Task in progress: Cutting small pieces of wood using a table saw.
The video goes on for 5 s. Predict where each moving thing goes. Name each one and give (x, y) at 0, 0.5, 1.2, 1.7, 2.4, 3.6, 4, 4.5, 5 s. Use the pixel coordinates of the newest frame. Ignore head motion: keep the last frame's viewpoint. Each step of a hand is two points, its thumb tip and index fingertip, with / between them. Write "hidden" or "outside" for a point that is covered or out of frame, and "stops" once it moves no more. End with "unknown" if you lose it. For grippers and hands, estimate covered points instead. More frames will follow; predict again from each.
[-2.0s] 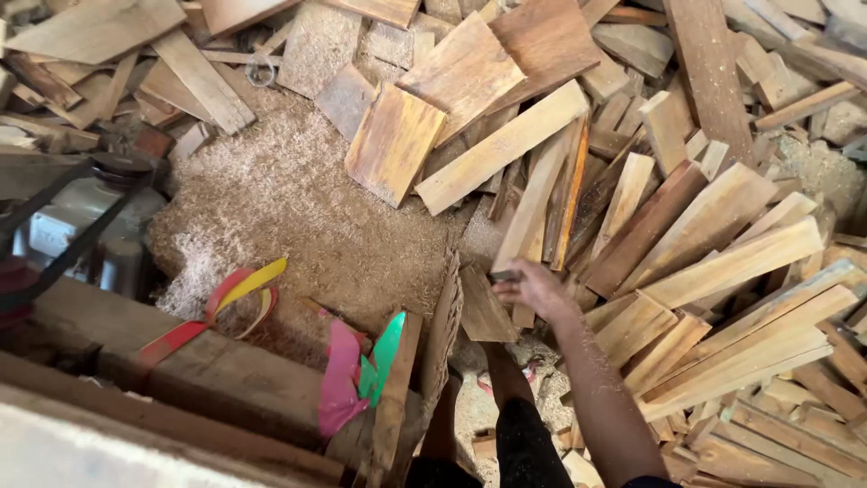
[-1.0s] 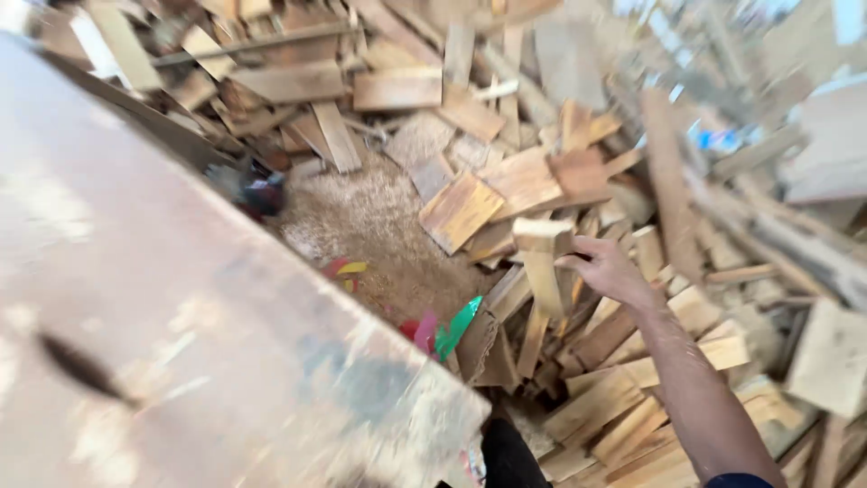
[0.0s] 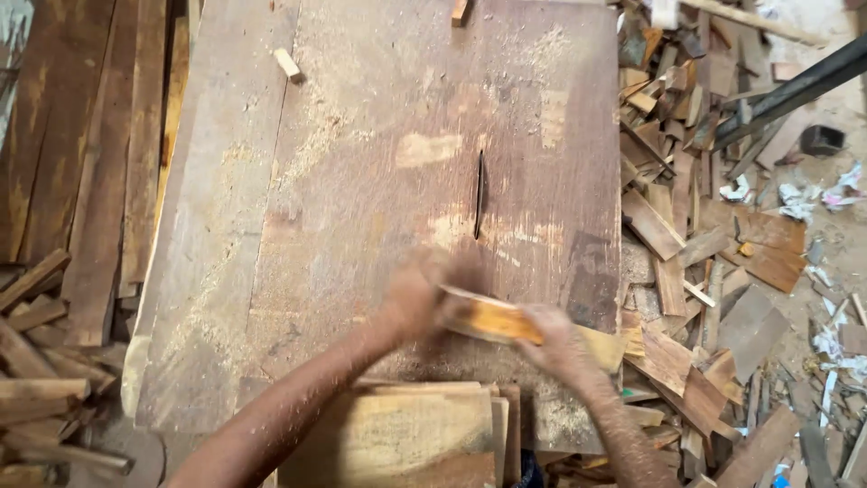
pale yellow wood strip: (549, 339) (526, 332) (455, 292) (440, 256) (441, 221) (290, 439) hidden hidden hidden
orange wood strip: (488, 319) (483, 307) (415, 276) (399, 244) (398, 211) (250, 423) (205, 456) (292, 375) (175, 371)
yellow-orange wide board: (390, 441) (390, 441) (390, 441) (390, 441) (390, 441) (390, 441) (412, 360) (298, 387) (118, 386)
left hand: (447, 298)/(439, 265) (444, 299)/(431, 293) (376, 264)/(351, 249) (435, 263)/(454, 239) (429, 233)/(449, 199) (279, 445)/(251, 420) outside (217, 381)/(218, 364) (148, 365)/(126, 337)
right hand: (512, 342)/(516, 308) (531, 338)/(533, 297) (518, 310)/(526, 275) (498, 271)/(504, 236) (493, 238)/(498, 204) (496, 283)/(497, 268) (537, 302)/(524, 304) (443, 398)/(442, 368) (269, 368)/(315, 301)

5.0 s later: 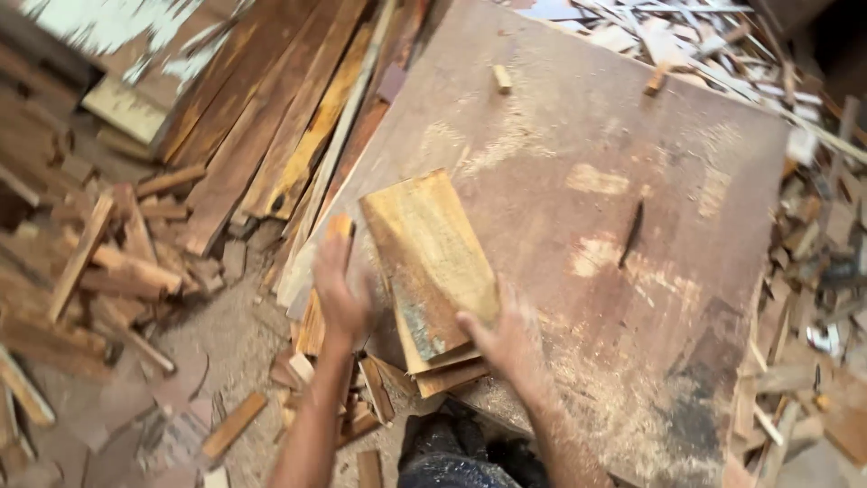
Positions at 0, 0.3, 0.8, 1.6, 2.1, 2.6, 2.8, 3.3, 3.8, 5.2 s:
orange wood strip: (325, 287) (307, 281) stops
yellow-orange wide board: (431, 264) (446, 254) (720, 455) (606, 368) (611, 315) (618, 274) (623, 261) (624, 243) (614, 230) (550, 297)
left hand: (369, 267)/(350, 239) (471, 373)/(477, 319) (636, 428)/(614, 387) (530, 429)/(530, 370) (544, 373)/(555, 323) (548, 326)/(568, 283) (549, 319)/(570, 273) (552, 300)/(574, 256) (549, 282)/(561, 247) (543, 356)/(498, 325)
right hand: (466, 311)/(513, 274) (486, 322)/(498, 296) outside/(645, 412) (580, 438)/(614, 405) (602, 395)/(618, 363) (608, 352)/(624, 321) (609, 341)/(627, 310) (612, 323)/(629, 291) (593, 310)/(607, 278) (602, 416)/(624, 386)

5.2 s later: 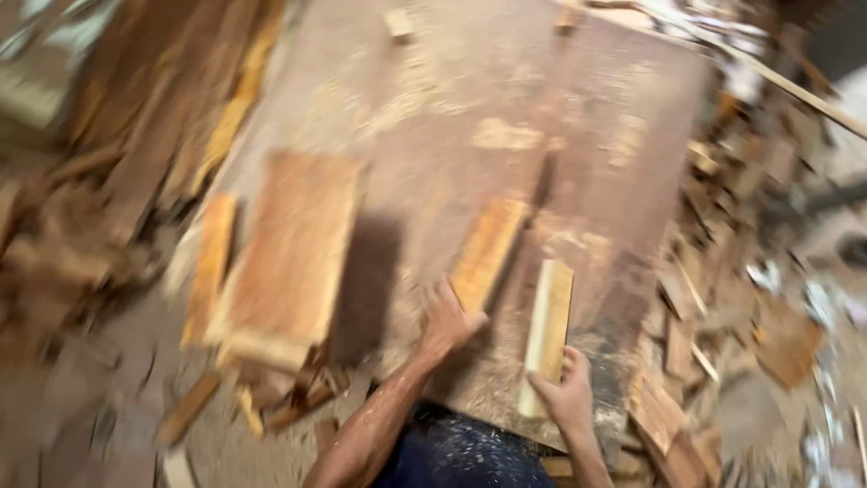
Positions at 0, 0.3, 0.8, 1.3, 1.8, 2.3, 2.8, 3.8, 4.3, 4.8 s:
yellow-orange wide board: (488, 255) (434, 326) (131, 392) hidden hidden hidden hidden hidden hidden hidden
reddish-brown wide board: (295, 247) (295, 247) (293, 248) (506, 348) (536, 303) (544, 265) (556, 238) (572, 207) (581, 188) (597, 165)
left hand: (478, 313)/(439, 280) (459, 429)/(437, 337) (255, 356)/(180, 349) (459, 403)/(467, 334) (466, 346)/(488, 300) (481, 320)/(500, 271) (487, 290)/(512, 241) (507, 254)/(530, 208) (512, 240)/(537, 195) (532, 219)/(552, 176)
right hand: (529, 376)/(560, 351) (465, 405)/(469, 355) (343, 283)/(364, 274) (511, 397)/(520, 375) (516, 379)/(550, 341) (524, 350)/(556, 310) (535, 315)/(568, 281) (561, 288)/(580, 249) (560, 265)/(589, 230) (576, 243)/(603, 210)

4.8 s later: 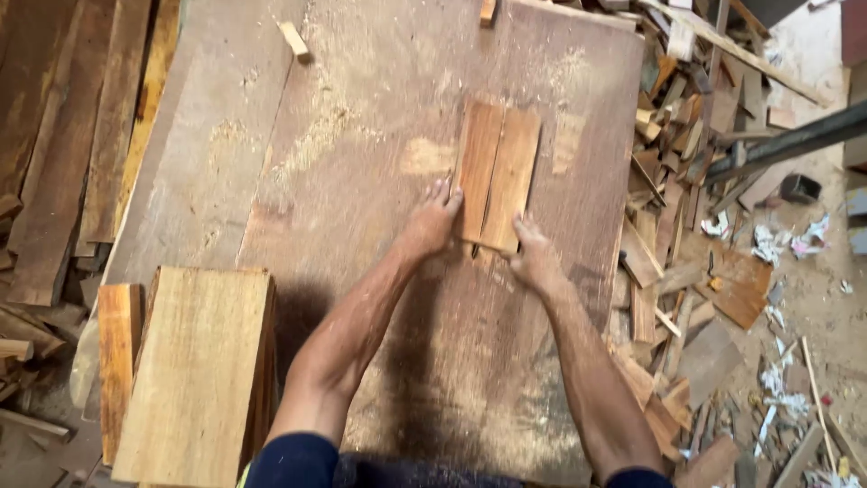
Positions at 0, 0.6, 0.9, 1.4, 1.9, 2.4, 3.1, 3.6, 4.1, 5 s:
reddish-brown wide board: (496, 176) (437, 377) outside outside hidden hidden hidden hidden hidden hidden
pale cream wide board: (194, 377) (194, 377) (194, 377) (199, 378) (436, 407) (480, 335) (480, 279) (482, 248) (488, 220) (495, 180)
left hand: (449, 243)/(455, 192) (422, 450)/(386, 390) outside (179, 444)/(100, 455) outside/(376, 452) (438, 408)/(433, 355) (427, 348)/(432, 295) (427, 307)/(435, 263) (433, 287)/(444, 233) (445, 243)/(454, 189)
right hand: (500, 259)/(517, 216) (462, 452)/(461, 398) (349, 472)/(336, 432) (241, 445)/(255, 404) (463, 453)/(469, 416) (492, 421)/(509, 379) (486, 360)/(502, 321) (489, 331)/(504, 291) (493, 296)/(509, 257) (501, 255)/(515, 218)

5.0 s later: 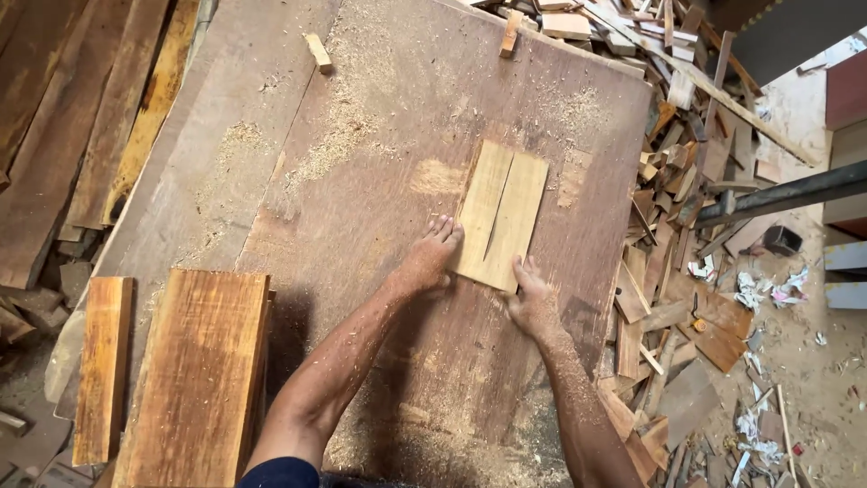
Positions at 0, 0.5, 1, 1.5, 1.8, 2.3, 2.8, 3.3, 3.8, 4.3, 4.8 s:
pale cream wide board: (500, 217) (480, 249) (464, 250) (447, 251) (434, 387) outside hidden hidden hidden hidden hidden
orange streaked wide board: (198, 380) (198, 380) (198, 380) (198, 380) (198, 380) (198, 380) (186, 410) (422, 429) (469, 369) (471, 333) (479, 274)
left hand: (445, 276)/(457, 223) (431, 318)/(431, 282) (427, 318)/(434, 288) (448, 320)/(404, 276) (410, 451)/(417, 417) outside (174, 486)/outside outside/(368, 459) (424, 438)/(425, 388) (419, 399)/(430, 348) (422, 340)/(436, 290)
right hand: (501, 293)/(518, 257) (499, 329)/(509, 296) (485, 472)/(524, 461) (484, 483)/(525, 466) (447, 487)/(458, 441) outside (271, 483)/(282, 437) (438, 479)/(442, 447) (479, 457)/(491, 419) (479, 413)/(490, 377) (481, 354)/(494, 318)

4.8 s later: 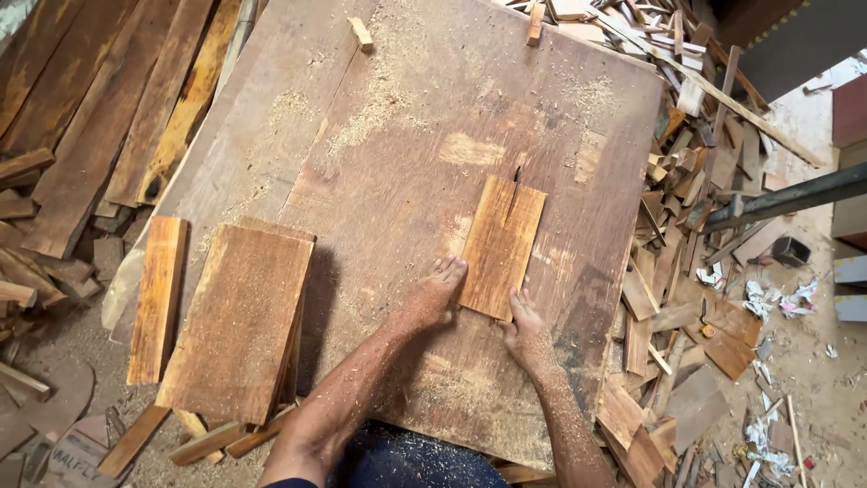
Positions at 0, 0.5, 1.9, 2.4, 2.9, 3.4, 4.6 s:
orange streaked wide board: (501, 247) (509, 219) (206, 470) hidden hidden hidden hidden
tan brown wide board: (237, 323) (237, 323) (237, 323) (223, 345) (455, 380) (490, 325) (501, 223)
left hand: (446, 308)/(461, 260) (458, 274)/(471, 229) (287, 462)/(213, 446) (209, 391)/(149, 393) (427, 447)/(398, 387) (433, 382)/(442, 335) (443, 280)/(459, 233)
right hand: (501, 322)/(514, 288) (508, 289)/(521, 257) (339, 393)/(336, 373) (274, 371)/(279, 366) (467, 434)/(493, 397) (496, 407)/(513, 359) (502, 297)/(521, 255)

